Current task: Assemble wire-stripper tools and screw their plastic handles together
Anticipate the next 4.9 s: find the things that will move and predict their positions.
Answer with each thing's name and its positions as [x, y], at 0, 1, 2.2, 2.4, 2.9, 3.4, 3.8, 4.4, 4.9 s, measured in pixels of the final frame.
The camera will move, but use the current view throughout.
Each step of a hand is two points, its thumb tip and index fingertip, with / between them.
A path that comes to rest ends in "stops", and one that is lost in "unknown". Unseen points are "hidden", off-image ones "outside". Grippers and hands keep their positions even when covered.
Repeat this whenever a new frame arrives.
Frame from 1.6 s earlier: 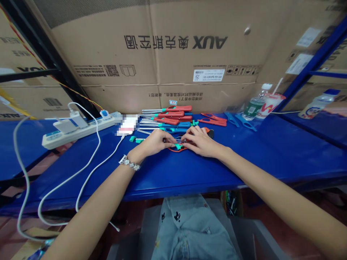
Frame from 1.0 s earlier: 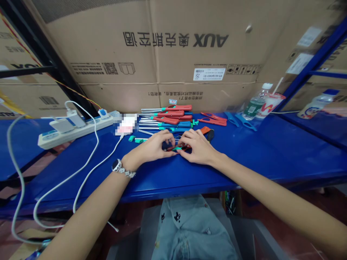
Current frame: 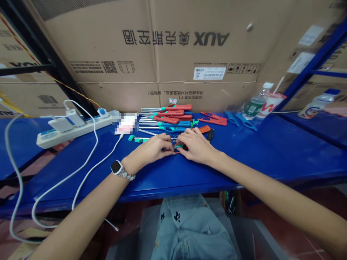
red plastic handle cover half: [203, 130] [203, 130] [203, 130] [203, 130] [203, 130] [203, 130] [203, 130] [200, 124] [188, 127]
left hand: [175, 152]/[174, 154] [175, 150]/[171, 155] [174, 151]/[171, 154] [175, 150]/[170, 154] [172, 150]/[168, 153] [176, 152]/[178, 143] [176, 151]/[178, 144] [188, 133]/[188, 129] [176, 133]/[177, 132]
right hand: [179, 148]/[179, 148] [178, 143]/[177, 144] [177, 144]/[177, 147] [178, 144]/[178, 148] [177, 149]/[174, 146] [184, 147]/[177, 143] [184, 148]/[177, 143] [197, 132]/[192, 127] [188, 134]/[178, 126]

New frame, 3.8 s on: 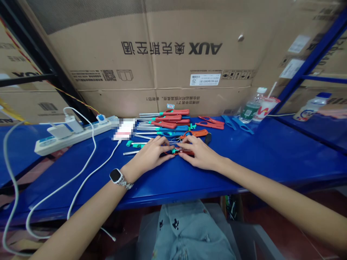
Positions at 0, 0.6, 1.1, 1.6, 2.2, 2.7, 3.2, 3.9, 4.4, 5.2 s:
red plastic handle cover half: [197, 134] [195, 130] [181, 135] [172, 142] [175, 142] [179, 141] [182, 139] [182, 139] [174, 146] [175, 150]
left hand: [174, 156]/[176, 149] [185, 138]/[185, 133] [173, 138]/[174, 137] [167, 143]/[167, 138] [161, 143]/[166, 138] [161, 142]/[166, 139] [181, 153]/[182, 149] [181, 153]/[182, 149] [155, 126]/[154, 139] [174, 157]/[172, 146]
right hand: [181, 153]/[174, 147] [195, 136]/[189, 131] [185, 139]/[175, 131] [175, 149]/[172, 140] [178, 148]/[176, 144] [182, 145]/[181, 141] [185, 143]/[181, 141] [184, 144]/[182, 141] [178, 149]/[177, 145] [176, 155]/[174, 148]

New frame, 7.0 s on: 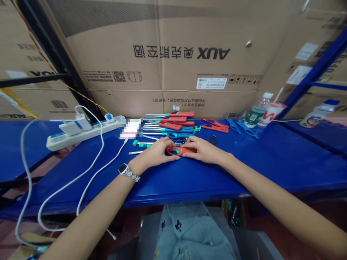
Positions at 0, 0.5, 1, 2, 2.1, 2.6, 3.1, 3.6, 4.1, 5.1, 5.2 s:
left hand: [179, 157]/[175, 151] [169, 155]/[170, 145] [163, 151]/[165, 152] [169, 155]/[169, 152] [171, 154]/[170, 152] [168, 155]/[169, 154] [167, 153]/[170, 149] [172, 154]/[171, 154] [172, 154]/[169, 153] [168, 150]/[168, 150] [168, 150]/[168, 150]
right hand: [183, 155]/[178, 149] [181, 157]/[176, 148] [174, 157]/[172, 148] [174, 158]/[173, 152] [174, 158]/[173, 152] [174, 159]/[174, 152] [173, 156]/[174, 154] [174, 155]/[174, 153] [177, 153]/[184, 151] [181, 153]/[183, 152] [181, 153]/[183, 153]

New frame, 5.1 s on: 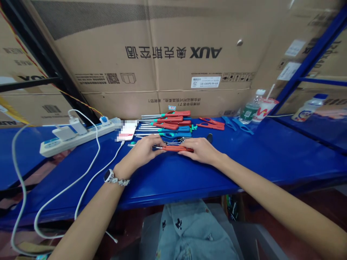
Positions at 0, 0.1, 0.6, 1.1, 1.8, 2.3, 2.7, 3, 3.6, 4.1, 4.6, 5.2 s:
red tool body with metal tube and green trigger: [172, 149] [172, 150] [172, 150] [171, 150] [172, 135] [179, 134] [176, 134] [174, 135] [175, 151] [173, 153] stops
red plastic handle cover half: [177, 147] [177, 147] [177, 149] [176, 148] [179, 137] [183, 142] [182, 139] [181, 141] [182, 150] [178, 151] [179, 145] [177, 145]
left hand: [165, 150]/[166, 150] [166, 150]/[165, 150] [168, 151]/[166, 150] [168, 152]/[166, 151] [165, 129]/[160, 142] [178, 119]/[182, 130] [176, 125]/[180, 128] [177, 127]/[177, 131] [173, 141]/[175, 150] [174, 158]/[172, 149] [169, 157]/[171, 145] [167, 154]/[171, 156]
right hand: [179, 153]/[180, 151] [178, 153]/[181, 152] [178, 152]/[183, 152] [177, 152]/[183, 154] [178, 140]/[181, 146] [177, 136]/[176, 144] [181, 143]/[177, 142] [177, 145]/[176, 149] [178, 158]/[177, 149] [177, 159]/[173, 151] [178, 150]/[175, 146] [174, 150]/[174, 143]

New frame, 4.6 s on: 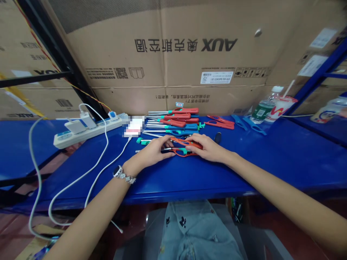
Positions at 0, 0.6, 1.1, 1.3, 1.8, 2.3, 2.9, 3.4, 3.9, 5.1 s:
red plastic handle cover half: [187, 143] [184, 142] [185, 142] [184, 143] [185, 143] [185, 144] [185, 144] [186, 144] [187, 144] [195, 139]
left hand: [176, 154]/[178, 143] [174, 151]/[178, 153] [171, 154]/[175, 148] [168, 152]/[173, 152] [169, 150]/[179, 148] [170, 151]/[177, 151] [170, 152]/[177, 151] [171, 152]/[176, 154] [172, 153]/[178, 153] [191, 156]/[189, 150]
right hand: [186, 147]/[182, 143] [181, 147]/[181, 141] [181, 148]/[180, 142] [181, 148]/[180, 142] [181, 148]/[179, 142] [181, 149]/[179, 142] [181, 149]/[180, 142] [181, 149]/[180, 142] [183, 149]/[181, 142] [193, 145]/[191, 138]

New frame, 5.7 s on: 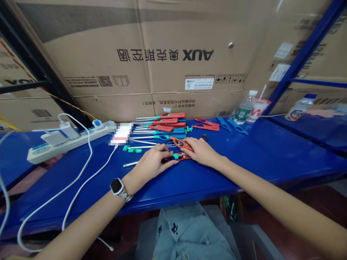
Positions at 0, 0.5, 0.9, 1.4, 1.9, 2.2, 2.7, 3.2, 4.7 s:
red tool body with metal tube and green trigger: [176, 157] [177, 156] [177, 156] [174, 158] [168, 159] [170, 160] stops
red plastic handle cover half: [184, 145] [184, 144] [184, 145] [181, 145] [174, 156] [176, 156] stops
left hand: [178, 161]/[175, 157] [178, 163]/[181, 159] [177, 162]/[181, 160] [170, 156]/[165, 155] [151, 140]/[157, 149] [158, 144]/[161, 151] [154, 161]/[161, 155] [167, 162]/[166, 156] [172, 162]/[168, 159]
right hand: [181, 149]/[182, 146] [181, 149]/[182, 146] [182, 149]/[181, 145] [180, 152]/[179, 143] [175, 163]/[174, 155] [176, 164]/[175, 156] [178, 163]/[175, 155] stops

